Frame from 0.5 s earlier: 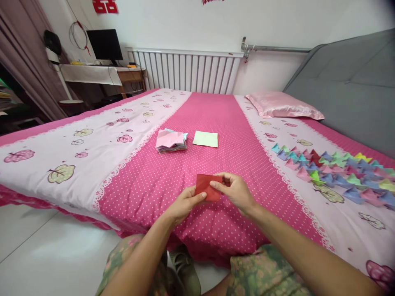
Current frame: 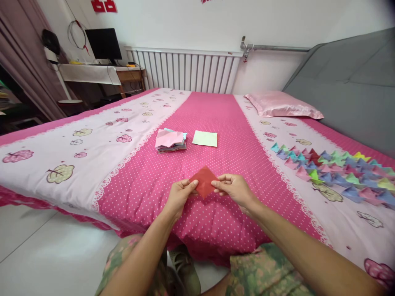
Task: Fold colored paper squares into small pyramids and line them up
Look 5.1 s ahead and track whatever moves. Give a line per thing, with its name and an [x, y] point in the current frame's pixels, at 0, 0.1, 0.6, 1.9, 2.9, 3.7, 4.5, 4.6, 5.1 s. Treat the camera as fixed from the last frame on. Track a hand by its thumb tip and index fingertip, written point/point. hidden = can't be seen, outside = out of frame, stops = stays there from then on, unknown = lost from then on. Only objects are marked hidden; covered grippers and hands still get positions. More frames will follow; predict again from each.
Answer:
red paper square: [204, 182] [204, 182] [203, 182] [207, 179] [196, 180] [196, 177] [197, 173] [197, 173] [207, 188]
left hand: [199, 182]/[203, 184] [198, 180]/[201, 184] [193, 178]/[200, 179] [206, 191]/[200, 169] [190, 177]/[195, 173] [199, 182]/[204, 176] [200, 183]/[202, 181] [199, 181]/[202, 180] [204, 186]/[207, 190]
right hand: [212, 183]/[214, 183] [211, 183]/[214, 184] [211, 183]/[215, 185] [218, 171]/[209, 177] [220, 191]/[204, 184] [213, 182]/[208, 182] [209, 185]/[212, 182] [207, 187]/[210, 185] [212, 179]/[214, 174]

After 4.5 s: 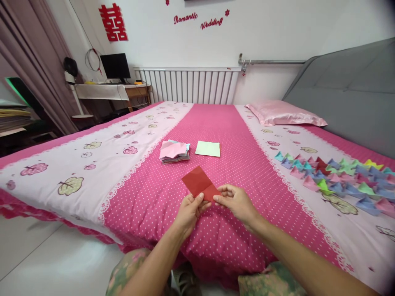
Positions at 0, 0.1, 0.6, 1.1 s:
red paper square: [201, 184] [202, 185] [211, 199] [216, 208]
left hand: [205, 194]/[207, 193] [203, 192]/[206, 192] [208, 198]/[212, 202] [214, 206]/[216, 210]
right hand: [213, 197]/[216, 193] [212, 199]/[215, 197] [217, 191]/[218, 185] [217, 198]/[216, 192]

